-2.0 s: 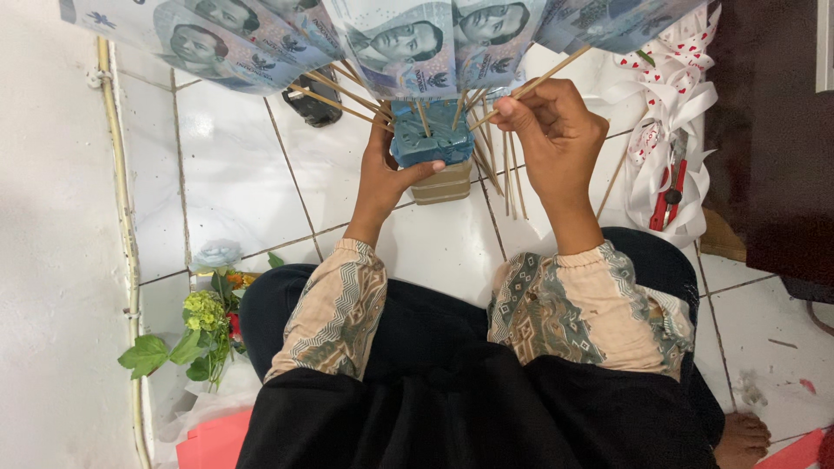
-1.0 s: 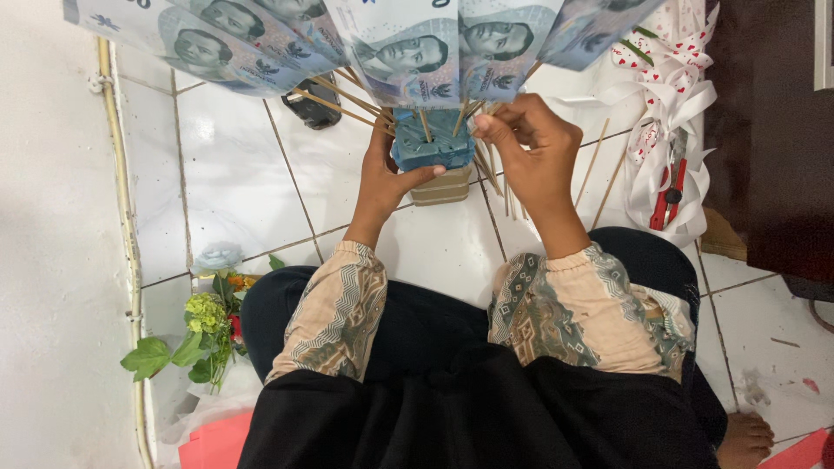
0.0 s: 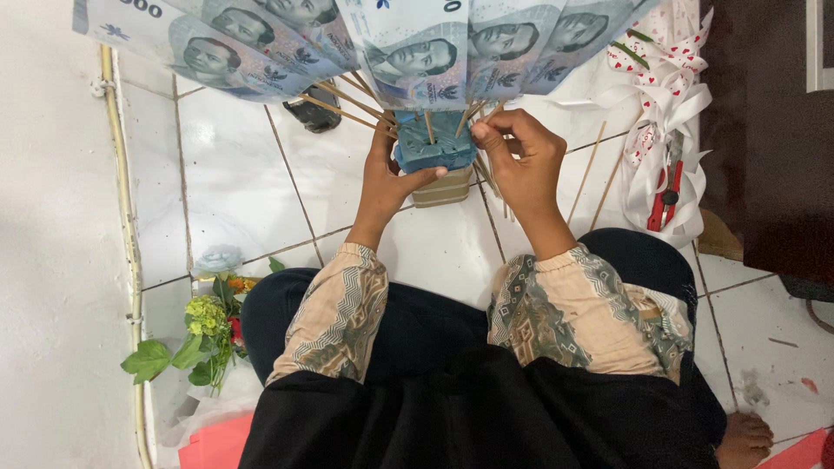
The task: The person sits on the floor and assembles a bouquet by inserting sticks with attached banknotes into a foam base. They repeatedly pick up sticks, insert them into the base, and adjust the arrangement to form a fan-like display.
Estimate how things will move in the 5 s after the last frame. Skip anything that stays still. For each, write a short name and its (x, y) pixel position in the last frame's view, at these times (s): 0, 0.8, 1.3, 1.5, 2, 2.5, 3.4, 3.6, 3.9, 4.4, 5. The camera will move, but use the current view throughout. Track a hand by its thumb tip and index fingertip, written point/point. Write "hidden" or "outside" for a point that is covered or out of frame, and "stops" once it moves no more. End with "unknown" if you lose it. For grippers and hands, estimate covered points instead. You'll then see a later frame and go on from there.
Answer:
blue foam bouquet base on cardboard holder: (434, 145) (431, 145) (368, 128) (353, 128) (342, 140) (330, 193) (169, 410) (169, 410) (169, 410) (232, 276) (239, 258)
2000 banknote on a stick: (573, 39) (559, 47) (475, 29) (472, 27) hidden hidden hidden hidden hidden hidden hidden
2000 banknote on a stick: hidden hidden (490, 69) (490, 69) (486, 84) (721, 59) (298, 231) (225, 258) (105, 184) (163, 164) (162, 179)
left hand: (450, 176)/(398, 104) (447, 175)/(393, 106) (403, 143)/(349, 89) (399, 142)/(352, 94) (405, 146)/(349, 92) (412, 162)/(353, 95) (412, 253)/(402, 221) (388, 224)/(394, 223) (336, 175)/(346, 168) (355, 168)/(363, 162) (354, 165)/(359, 159)
right hand: (481, 122)/(484, 130) (472, 129)/(474, 123) (504, 154)/(513, 154) (500, 162)/(506, 161) (514, 149)/(516, 143) (675, 70)/(689, 71) (372, 236)/(376, 232) (360, 245)/(366, 234) (433, 190)/(459, 157) (403, 180)/(429, 102) (393, 186)/(397, 130)

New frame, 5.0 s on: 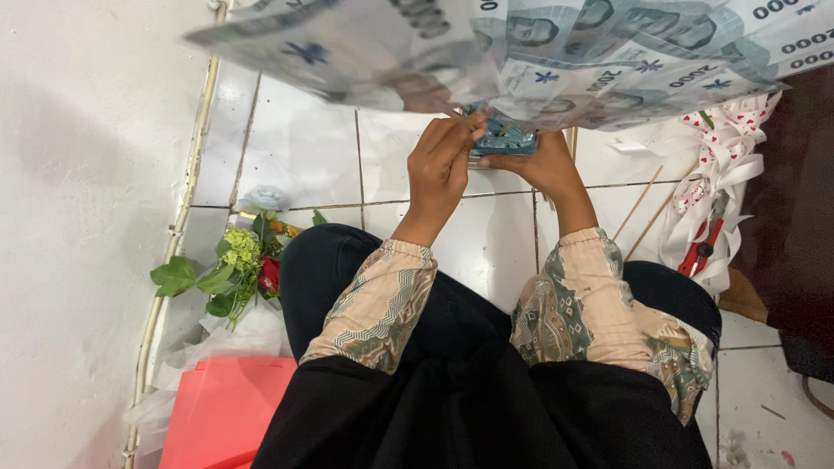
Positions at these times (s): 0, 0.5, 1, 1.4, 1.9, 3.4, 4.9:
blue foam bouquet base on cardboard holder: (503, 137) (508, 138) (512, 141) (509, 142) (506, 137) (526, 146) (531, 140)
2000 banknote on a stick: (384, 68) (402, 65) (424, 73) (435, 75) (472, 78) (468, 101) (473, 101)
left hand: (479, 129)/(485, 124) (480, 130)/(485, 132) (479, 133)/(482, 133) (495, 144)/(475, 118) (480, 131)/(481, 127) stops

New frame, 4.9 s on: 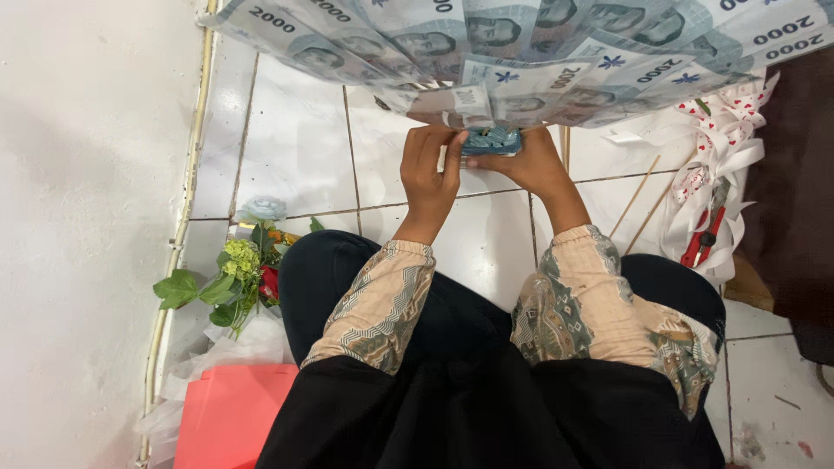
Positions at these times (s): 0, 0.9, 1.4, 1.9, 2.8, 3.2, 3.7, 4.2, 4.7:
blue foam bouquet base on cardboard holder: (491, 142) (485, 145) (501, 164) (518, 180) (544, 198) (567, 188) (561, 194) (560, 191) (561, 198)
2000 banknote on a stick: (440, 106) (433, 114) hidden hidden hidden hidden (586, 112) (580, 108) (575, 114)
2000 banknote on a stick: hidden (569, 134) (773, 81) (435, 95) (440, 197) (440, 197) (383, 162) (412, 216) (441, 137)
left hand: (463, 132)/(458, 135) (488, 171)/(455, 112) (503, 195)/(463, 142) (518, 226)/(477, 166) (530, 253)/(506, 178) (464, 239)/(463, 199) (400, 233)/(402, 232) (510, 203)/(521, 201) (522, 193)/(534, 203)
right hand: (470, 167)/(488, 116) (556, 153)/(555, 146) (616, 177)/(627, 174) (511, 218)/(515, 208) (522, 231)/(559, 173) (543, 217)/(577, 169) (532, 222)/(574, 170) (528, 220)/(571, 164) (540, 225)/(566, 176)

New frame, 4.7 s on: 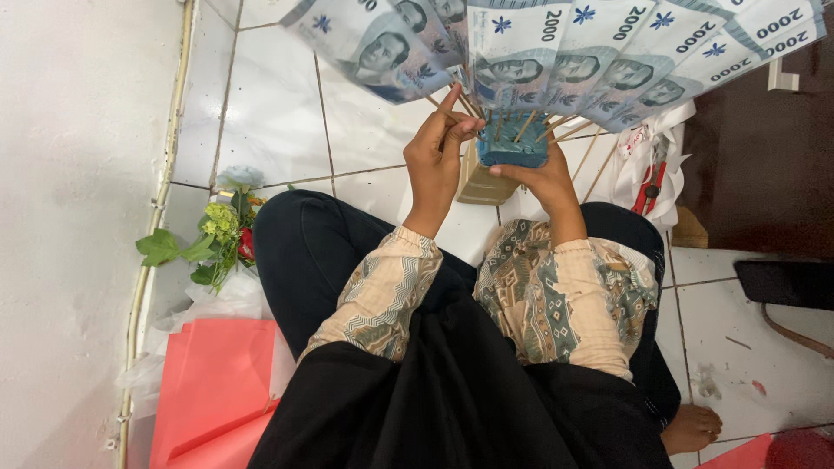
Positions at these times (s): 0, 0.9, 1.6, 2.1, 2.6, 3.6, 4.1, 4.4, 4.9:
blue foam bouquet base on cardboard holder: (509, 145) (517, 149) (519, 151) (517, 154) (510, 156) (514, 161) (513, 163) (492, 155) (423, 117)
2000 banknote on a stick: (515, 65) (467, 67) (463, 73) (464, 75) (462, 72) (466, 77) (468, 73) (468, 55) hidden
2000 banknote on a stick: (380, 55) (551, 87) (568, 89) (560, 105) (541, 115) (526, 132) (530, 132) (515, 119) (409, 54)
left hand: (463, 121)/(474, 131) (514, 145)/(529, 138) (510, 143)/(528, 133) (507, 149)/(525, 141) (523, 157)/(517, 142) (514, 151)/(514, 150) (517, 152)/(515, 151) (491, 173)/(442, 145) (432, 142)/(388, 72)
right hand: (492, 170)/(514, 126) (491, 173)/(516, 139) (489, 174)/(515, 138) (487, 175)/(508, 149) (495, 176)/(509, 151) (483, 173)/(506, 136) (481, 172)/(507, 137) (477, 173)/(498, 139) (522, 148)/(531, 128)

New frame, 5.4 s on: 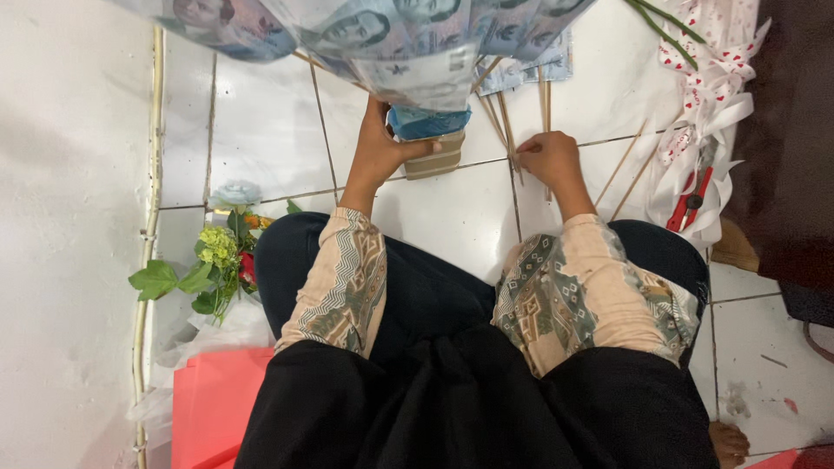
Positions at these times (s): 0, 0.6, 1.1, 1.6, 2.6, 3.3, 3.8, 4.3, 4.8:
blue foam bouquet base on cardboard holder: (429, 126) (427, 114) (455, 122) (455, 122) (457, 124) stops
2000 banknote on a stick: (420, 78) (406, 44) (461, 50) (459, 48) (465, 57) (477, 69) (477, 68) (484, 72) (482, 73)
2000 banknote on a stick: hidden (596, 17) (673, 57) (671, 47) (678, 42) (678, 17) (674, 21) (653, 43) (639, 18)
left hand: (439, 151)/(392, 73) (437, 132)/(400, 64) (463, 145)/(430, 74) (463, 145)/(428, 73) (463, 147)/(432, 75) (465, 150)/(433, 74) stops
right hand: (526, 157)/(522, 150) (527, 134)/(540, 122) (512, 101)/(513, 100) (504, 96)/(511, 96) (510, 98)/(518, 101) (517, 94)/(522, 97) (515, 96)/(520, 101) (515, 102)/(516, 108) (507, 105)/(513, 99)

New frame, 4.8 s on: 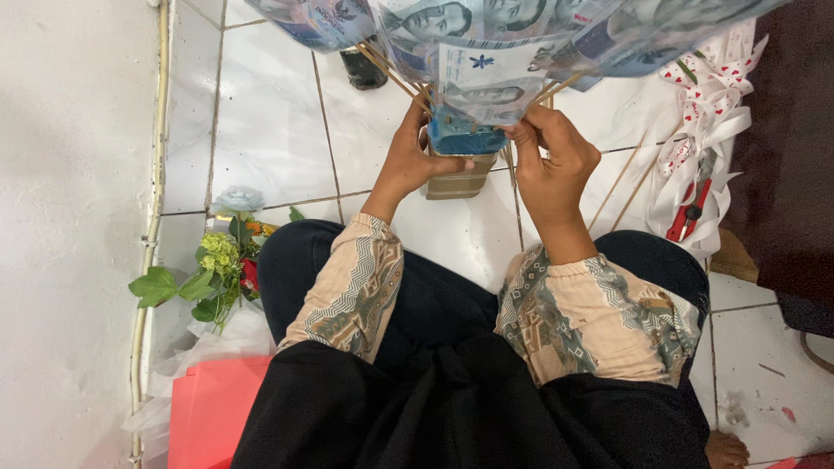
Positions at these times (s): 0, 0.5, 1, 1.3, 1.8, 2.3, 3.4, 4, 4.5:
2000 banknote on a stick: (487, 86) (489, 92) (477, 111) (478, 114) (485, 108) (489, 108) (484, 106) (488, 97) (481, 100)
2000 banknote on a stick: (645, 36) (646, 28) (674, 46) (678, 39) (655, 61) (634, 62) (609, 63) (607, 46) (603, 50)
right hand: (514, 117)/(520, 112) (503, 124)/(513, 121) (528, 120)/(527, 124) (528, 119)/(527, 125) (521, 132)/(521, 132) (517, 131)/(510, 130) (513, 133)/(514, 131) (524, 120)/(524, 116) (518, 124)/(518, 124)

